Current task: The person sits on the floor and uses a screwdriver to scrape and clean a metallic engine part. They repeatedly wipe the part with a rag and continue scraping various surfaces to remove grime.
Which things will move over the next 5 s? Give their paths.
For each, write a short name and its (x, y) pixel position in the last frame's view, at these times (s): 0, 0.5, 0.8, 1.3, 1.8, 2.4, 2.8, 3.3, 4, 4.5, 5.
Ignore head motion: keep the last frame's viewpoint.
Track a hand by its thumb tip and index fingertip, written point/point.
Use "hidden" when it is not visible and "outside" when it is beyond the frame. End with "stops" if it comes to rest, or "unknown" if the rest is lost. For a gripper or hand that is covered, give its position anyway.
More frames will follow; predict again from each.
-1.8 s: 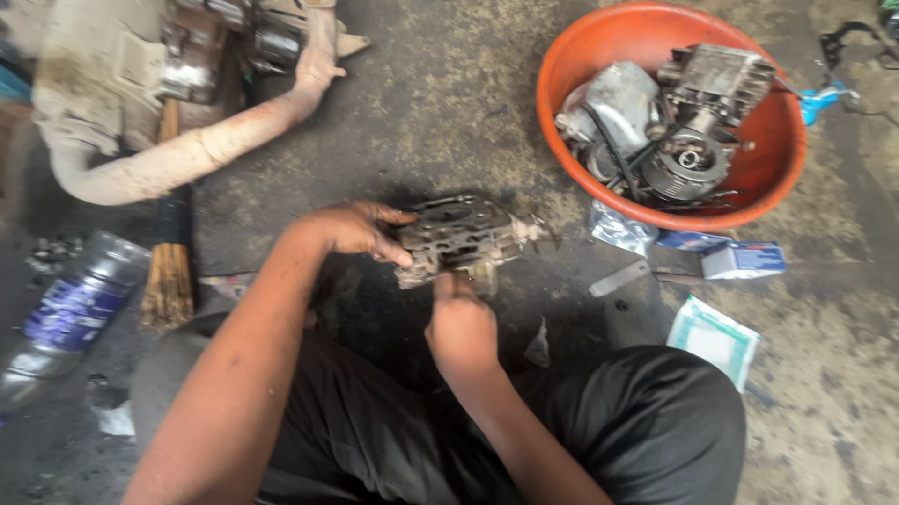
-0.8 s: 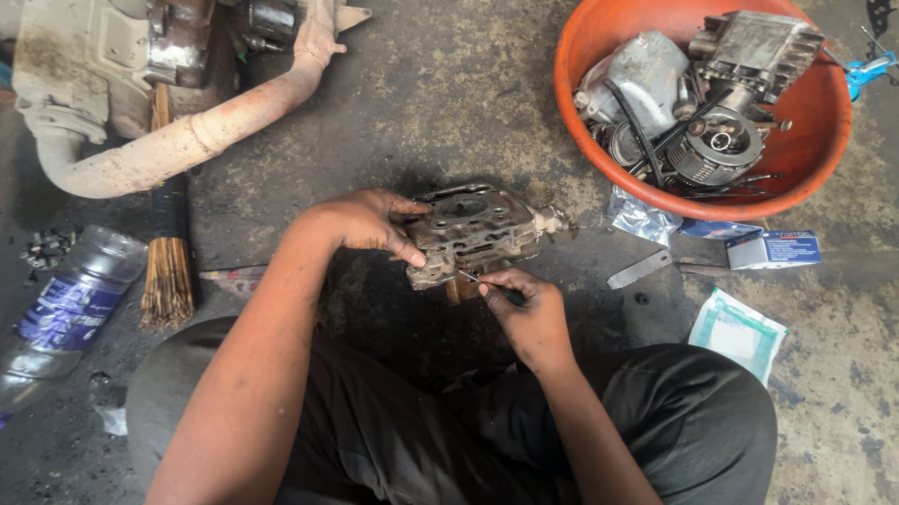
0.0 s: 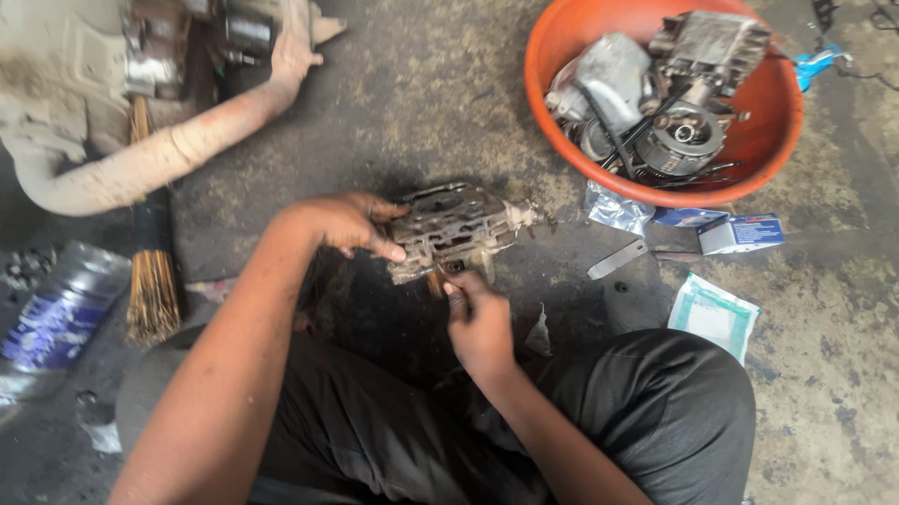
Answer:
grimy metal cylinder head: (455, 234) (457, 226) (453, 232) (458, 233) (443, 232) (442, 237) (447, 230) (433, 222) stops
green-handled screwdriver: (451, 283) (456, 273) (481, 279) (474, 274) (466, 271) (484, 273) (495, 274) (482, 274) (477, 277) stops
left hand: (401, 260)/(404, 212) (411, 258)/(411, 214) (409, 261)/(406, 213) (413, 263)/(411, 218) (458, 312)/(440, 280) (470, 292)/(480, 266) (479, 288)/(482, 269) (455, 289)/(469, 259) stops
right hand: (444, 289)/(443, 284) (461, 268)/(454, 260) (471, 278)/(472, 265) (467, 276)/(465, 271) (495, 233)/(474, 228) (498, 248)/(504, 189) (543, 227)/(571, 169) (585, 204)/(591, 164) (591, 203)/(588, 176) (591, 206)/(588, 176) (551, 212)/(537, 209)

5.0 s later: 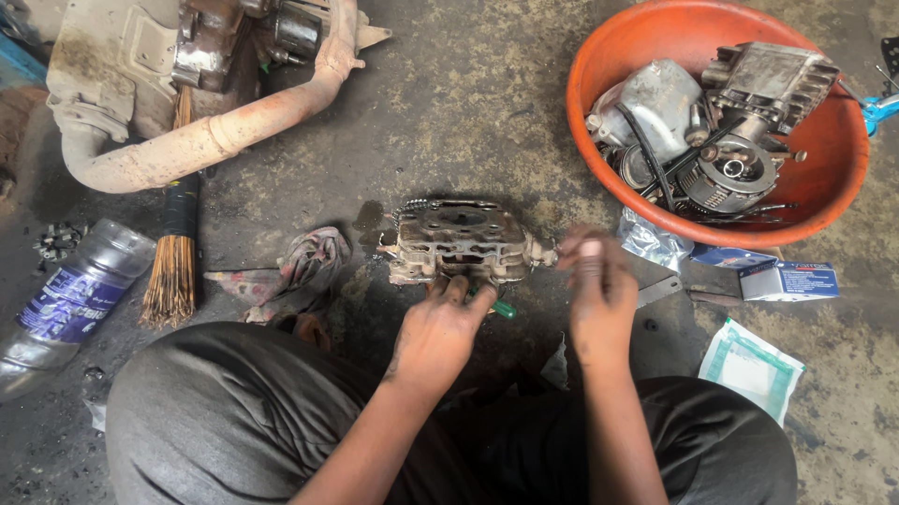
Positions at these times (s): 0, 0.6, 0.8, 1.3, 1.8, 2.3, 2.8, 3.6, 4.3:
grimy metal cylinder head: (461, 243) (461, 249) (464, 254) (472, 261) stops
green-handled screwdriver: (494, 304) (479, 299) (475, 306) (465, 324) (479, 326) (481, 310) (477, 319) (470, 327) (481, 328)
left hand: (465, 315)/(488, 289) (374, 255)/(372, 230) (390, 224)/(379, 225) (427, 237)/(408, 213) (427, 227)/(403, 206) (417, 211)/(405, 207) (417, 215)/(405, 212) (420, 204)/(407, 211) (422, 205)/(406, 211)
right hand: (585, 243)/(570, 237) (483, 307)/(489, 297) (469, 310)/(482, 300) (461, 320)/(460, 353) (476, 327)/(488, 343) (481, 320)/(478, 292) (470, 316)/(467, 301) (463, 327)/(464, 314) (470, 327)/(474, 317)

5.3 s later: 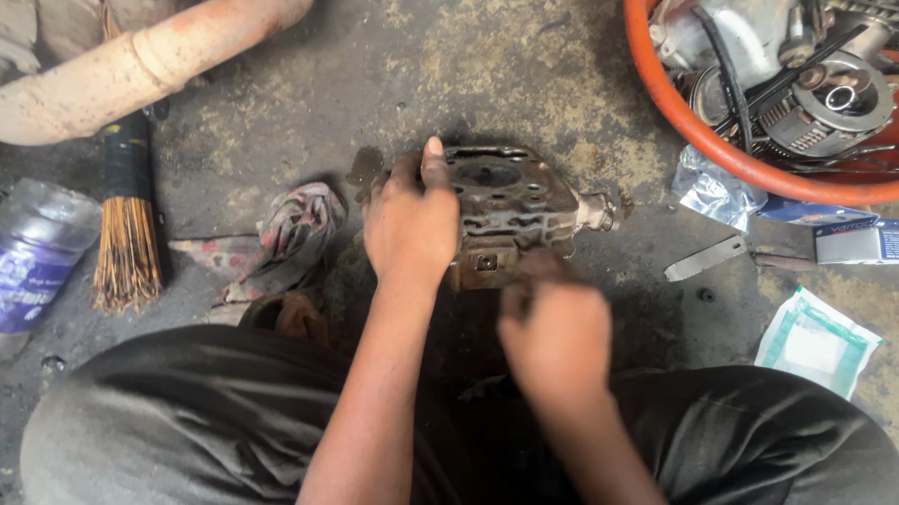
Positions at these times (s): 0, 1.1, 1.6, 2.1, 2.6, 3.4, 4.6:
green-handled screwdriver: (524, 299) hidden (543, 283) (495, 292) (483, 283) (496, 279) (471, 315)
left hand: (432, 147)/(415, 153) (435, 145)/(415, 155) (431, 147)/(417, 153) (433, 149)/(412, 155) (431, 145)/(414, 154) (426, 143)/(409, 152) (375, 116)/(391, 147)
right hand: (519, 289)/(520, 279) (481, 295)/(486, 282) (531, 280)/(530, 263) (484, 290)/(492, 273) (479, 287)/(483, 276) (479, 276)/(477, 263) (448, 309)/(438, 302)

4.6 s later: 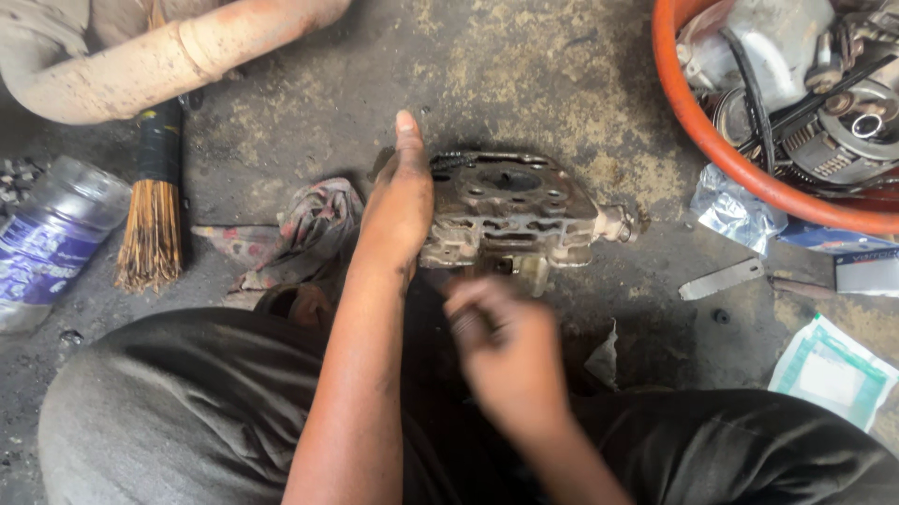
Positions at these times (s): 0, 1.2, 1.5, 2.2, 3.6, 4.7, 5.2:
green-handled screwdriver: (485, 320) (593, 283) (590, 277) (562, 276) hidden hidden (563, 270)
left hand: (399, 118)/(410, 150) (416, 124)/(414, 158) (431, 132)/(425, 150) (457, 143)/(417, 156) (464, 150)/(418, 157) stops
right hand: (461, 312)/(451, 305) (573, 272)/(576, 255) (570, 266)/(571, 247) (550, 269)/(546, 251) (592, 283)/(567, 246) (584, 273)/(570, 244) (546, 255)/(557, 260)

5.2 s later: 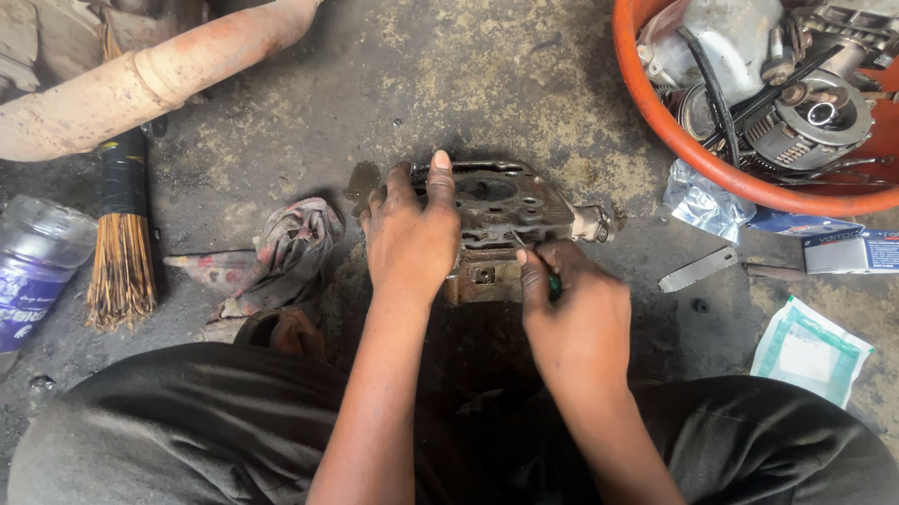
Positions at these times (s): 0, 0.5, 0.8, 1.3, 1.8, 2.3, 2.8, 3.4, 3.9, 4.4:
green-handled screwdriver: (545, 272) (583, 269) (545, 277) (589, 270) (541, 268) (579, 267) (562, 268) (588, 281) (588, 277) hidden
right hand: (527, 258)/(538, 262) (583, 264)/(576, 298) (525, 263)/(539, 271) (596, 254)/(563, 277) (529, 259)/(539, 260) (559, 270)/(565, 269) (537, 259)/(554, 254) (550, 282)/(570, 294) (566, 284)/(565, 255) (534, 291)/(535, 270)

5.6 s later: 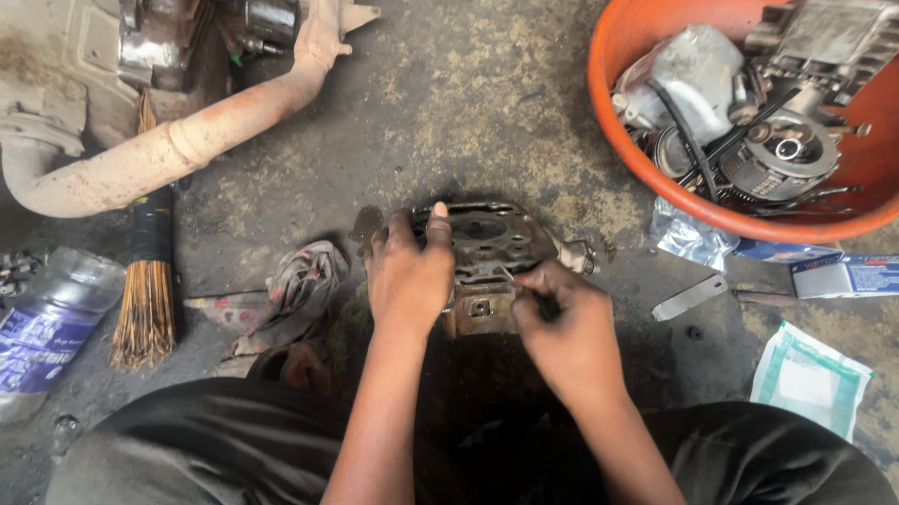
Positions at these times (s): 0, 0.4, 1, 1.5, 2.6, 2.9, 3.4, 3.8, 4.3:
green-handled screwdriver: (531, 295) (526, 292) (569, 308) (601, 299) (521, 299) (527, 310) (525, 309) (525, 309) (561, 306)
right hand: (522, 295)/(519, 282) (533, 289)/(533, 282) (556, 289)/(555, 278) (586, 300)/(593, 284) (518, 307)/(523, 294) (524, 318)/(534, 282) (526, 323)/(540, 324) (519, 323)/(534, 319) (554, 305)/(570, 303)

